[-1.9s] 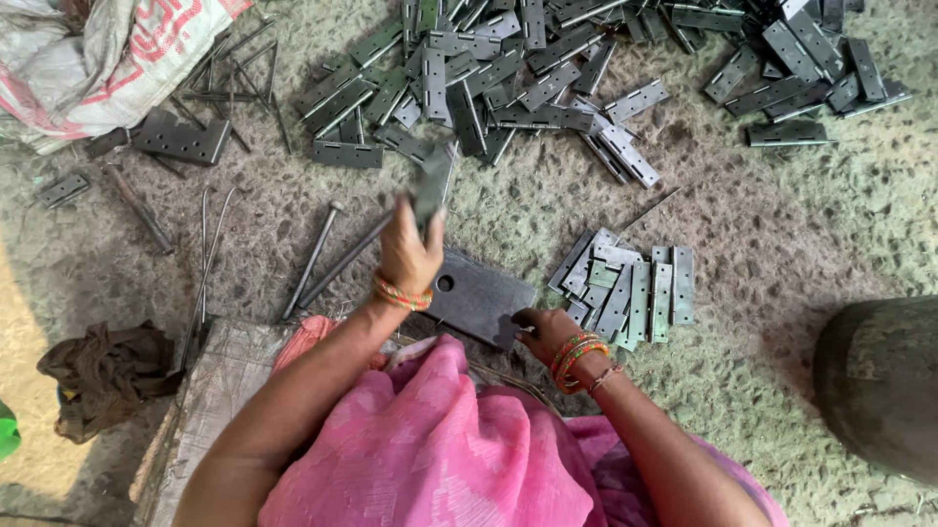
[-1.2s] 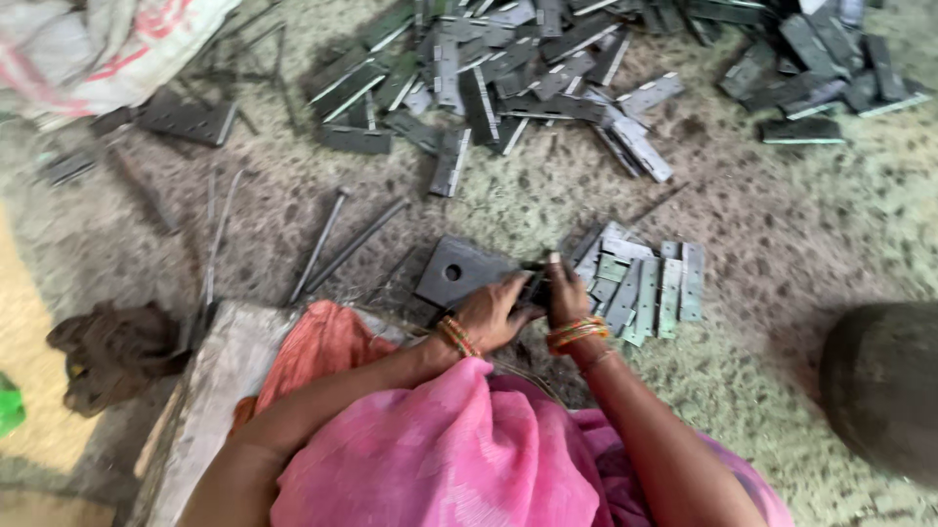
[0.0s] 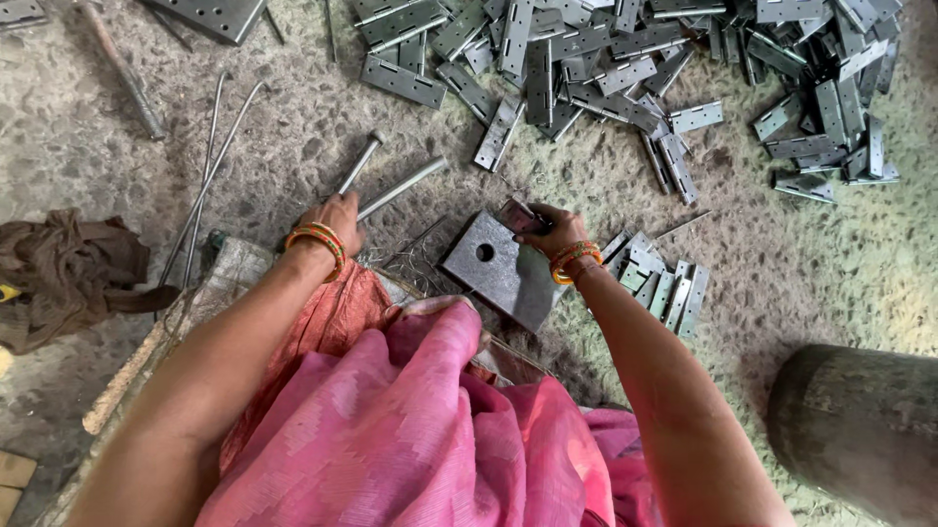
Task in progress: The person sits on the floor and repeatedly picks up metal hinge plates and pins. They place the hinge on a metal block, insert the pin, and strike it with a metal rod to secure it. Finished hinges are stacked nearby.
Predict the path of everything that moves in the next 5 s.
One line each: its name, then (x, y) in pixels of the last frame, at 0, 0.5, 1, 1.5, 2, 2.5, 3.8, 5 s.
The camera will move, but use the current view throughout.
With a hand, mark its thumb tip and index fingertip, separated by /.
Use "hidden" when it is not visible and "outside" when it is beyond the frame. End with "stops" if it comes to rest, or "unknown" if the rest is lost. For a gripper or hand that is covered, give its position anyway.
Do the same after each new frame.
steel hinge: (520, 218) (520, 222) (520, 221) (521, 221) (518, 230) (517, 236) (497, 253) (537, 238)
thick metal striking rod: (397, 190) (480, 128) (519, 186) (616, 68) (497, 201) (543, 153) (473, 226) (592, 201)
left hand: (359, 230)/(348, 208) (447, 156)/(431, 161) (485, 202)/(475, 201) (563, 121)/(548, 91) (464, 226)/(454, 223) (502, 216)/(488, 202) (451, 262)/(423, 256) (523, 251)/(504, 238)
right hand: (520, 240)/(531, 207) (523, 234)/(529, 214) (526, 235)/(530, 216) (527, 236)/(532, 213) (523, 241)/(526, 224) (521, 259)/(532, 227) (521, 273)/(530, 267) (560, 251)/(571, 234)

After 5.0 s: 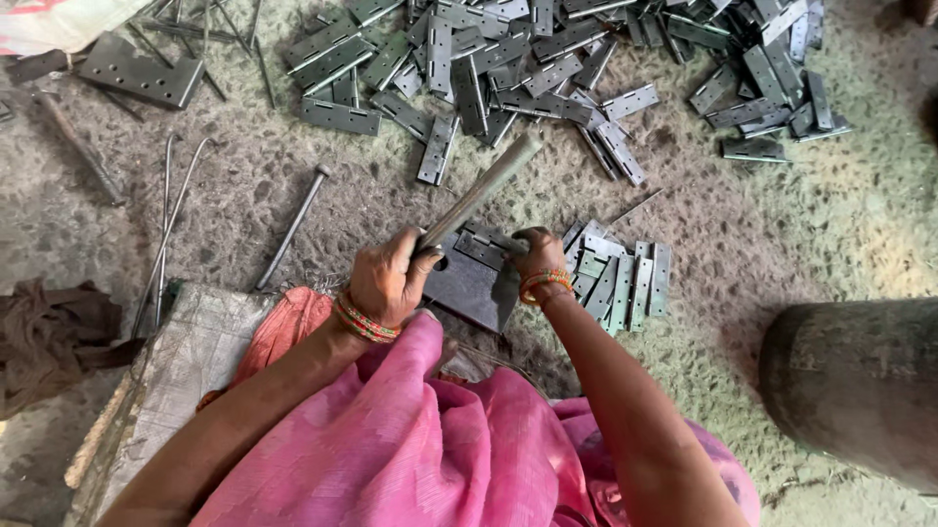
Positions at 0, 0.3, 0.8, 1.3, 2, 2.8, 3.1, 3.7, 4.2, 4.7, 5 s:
steel hinge: (488, 246) (491, 248) (488, 246) (508, 250) (614, 257) (606, 264) stops
steel hinge: (437, 149) (437, 149) (437, 149) (437, 149) (436, 148) (506, 118) (478, 222) (539, 246) (530, 247) (520, 249) (485, 225)
thick metal striking rod: (475, 196) (449, 249) (437, 245) (352, 250) (338, 249) (338, 249) (338, 249) (338, 249) (338, 249) (338, 249) (353, 242)
left hand: (436, 253)/(420, 245) (426, 271)/(409, 269) (417, 261)/(401, 261) (327, 277)/(310, 274) (422, 171)/(402, 156) (473, 149)/(465, 144) (442, 249)/(445, 227) (517, 273)/(508, 260) (510, 280)/(497, 243) (453, 268)/(444, 253) (301, 259)/(305, 250)
right hand: (509, 254)/(518, 237) (472, 279)/(504, 245) (493, 270)/(499, 255) (530, 258)/(530, 254) (605, 254)/(623, 244) (530, 255)/(526, 245) (511, 271)/(508, 261) (535, 248)/(513, 250) (533, 245)/(513, 259) (509, 250)/(523, 240) (484, 245)/(499, 217)

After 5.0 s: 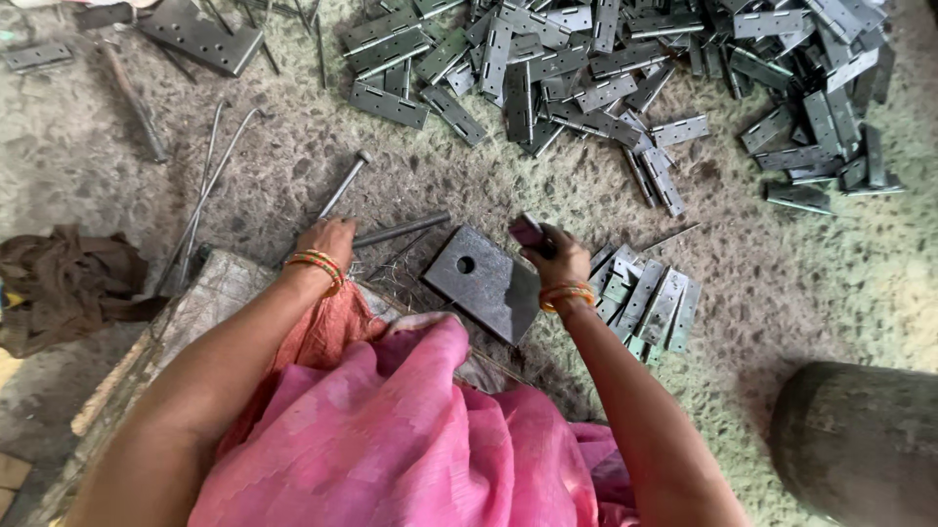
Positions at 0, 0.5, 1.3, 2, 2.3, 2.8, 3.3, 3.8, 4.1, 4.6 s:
steel hinge: (533, 234) (512, 230) (492, 247) (486, 255) (493, 260) (477, 269) (489, 239) (493, 234) (491, 236) (531, 265)
thick metal striking rod: (396, 230) (408, 225) (469, 232) (458, 245) (511, 143) (455, 249) (431, 222) (461, 221) (403, 234) (410, 235)
left hand: (342, 238)/(347, 230) (375, 245)/(366, 241) (431, 258)/(430, 256) (436, 286)/(415, 266) (456, 227)/(445, 219) (427, 280)/(411, 285) (412, 250)/(397, 268) (437, 244)/(418, 248) (383, 261)/(364, 267) (383, 267)/(366, 270)
right hand: (525, 254)/(545, 228) (525, 236)/(527, 223) (504, 252)/(513, 243) (499, 274)/(507, 267) (500, 281)/(507, 274) (482, 297)/(508, 266) (496, 262)/(514, 237) (484, 271)/(514, 238) (504, 261)/(509, 240) (562, 248)/(561, 244)

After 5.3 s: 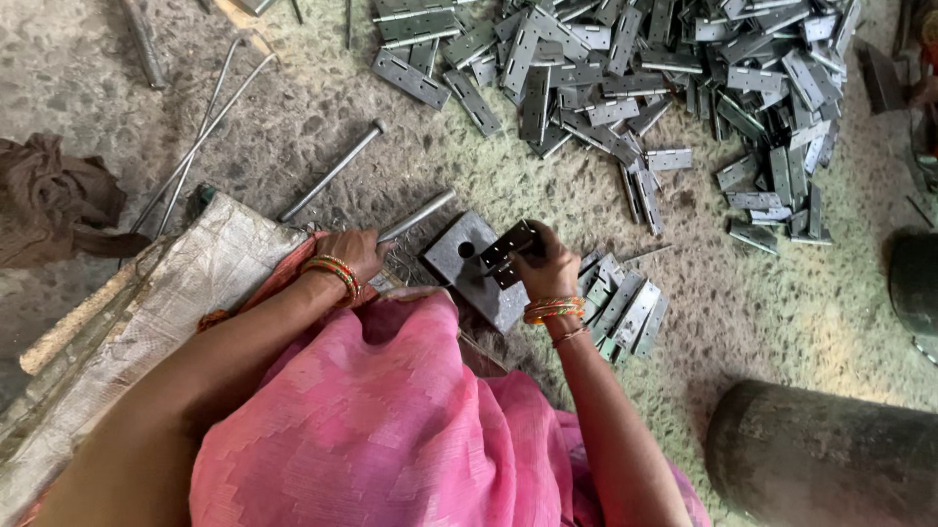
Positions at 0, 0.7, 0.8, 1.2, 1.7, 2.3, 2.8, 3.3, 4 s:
steel hinge: (510, 253) (520, 254) (524, 260) (510, 252) (509, 259) (618, 297) stops
thick metal striking rod: (413, 218) (618, 169) (553, 253) (647, 132) (495, 214) (416, 229) stops
two-pronged wire hook: (192, 146) (192, 146) (192, 146) (192, 146) (192, 146) (192, 146) (192, 146) (223, 82) (507, 51)
brown cloth rag: (56, 201) (56, 201) (56, 201) (56, 201) (56, 201) (56, 201) (16, 245) (80, 242) (353, 203)
left hand: (389, 247)/(368, 251) (514, 237)/(503, 221) (509, 272)/(489, 260) (519, 212)/(505, 200) (452, 235)/(429, 233) (368, 228)/(352, 227) (148, 237)/(132, 233) (206, 163)/(158, 116) (424, 136)/(440, 90)
right hand: (513, 257)/(529, 227) (515, 261)/(522, 246) (513, 261)/(520, 247) (508, 259)/(515, 244) (518, 256)/(517, 249) (641, 280)/(668, 279) (702, 271)/(707, 258) (625, 308)/(627, 290) (556, 318)/(564, 295)

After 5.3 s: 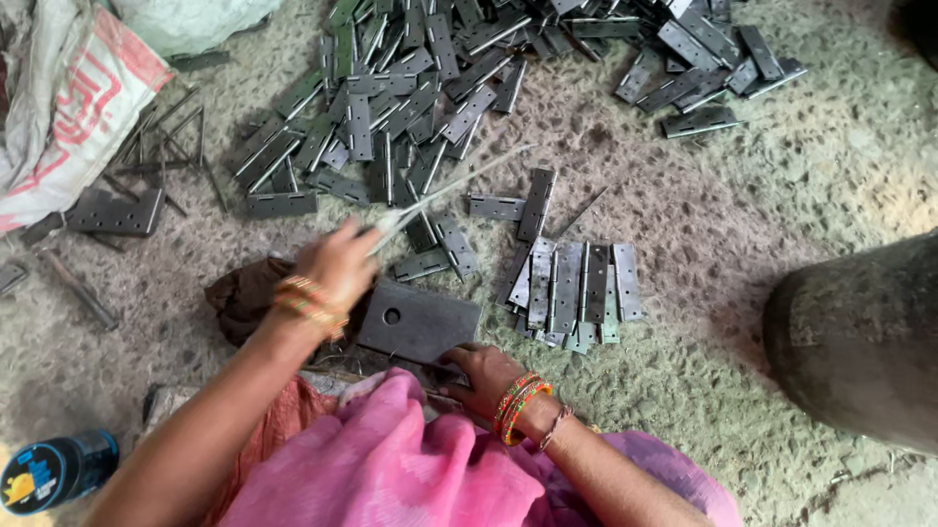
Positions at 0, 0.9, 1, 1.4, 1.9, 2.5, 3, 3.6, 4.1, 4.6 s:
two-pronged wire hook: (437, 195) (389, 173) (422, 133) (436, 214) (343, 99) (409, 245) (297, 162) (316, 239) (238, 212) (376, 315)
left hand: (368, 263)/(381, 231) (343, 228)/(344, 195) (377, 191)/(372, 173) (392, 273)/(405, 244) (309, 163)/(302, 156) (366, 336)/(380, 303) (289, 201)/(294, 220) (295, 304)/(293, 270) (262, 269)/(254, 269) (337, 387)/(332, 350)
right hand: (445, 393)/(446, 360) (444, 402)/(442, 372) (448, 402)/(443, 372) (453, 403)/(444, 373) (453, 399)/(448, 370) (452, 408)/(445, 380) (461, 408)/(454, 381) stops

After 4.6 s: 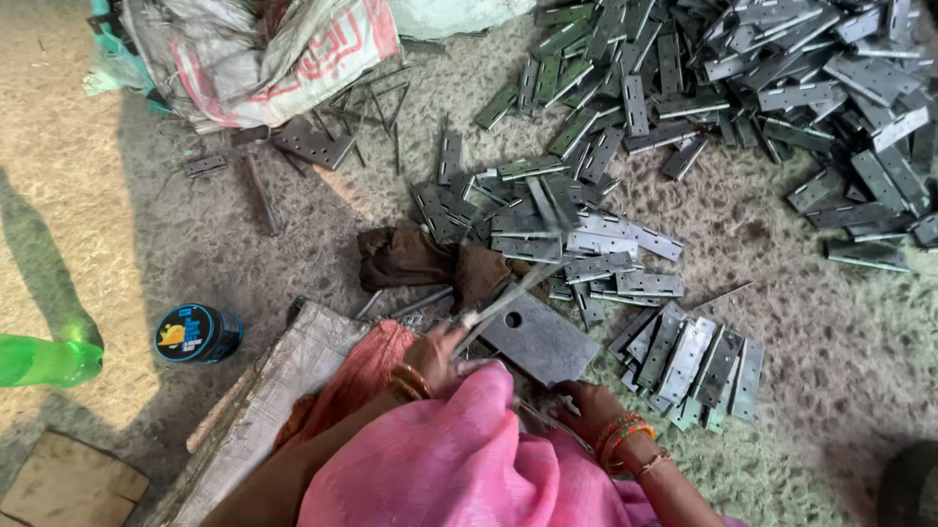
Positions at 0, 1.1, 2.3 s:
two-pronged wire hook: (509, 297) (332, 204) (304, 255)
brown cloth rag: (444, 265) (444, 265) (587, 148)
left hand: (449, 345)/(460, 311) (309, 259)/(302, 238) (562, 85)/(581, 63)
right hand: (553, 407)/(551, 385) (562, 401)/(565, 380) (674, 383)/(681, 352)

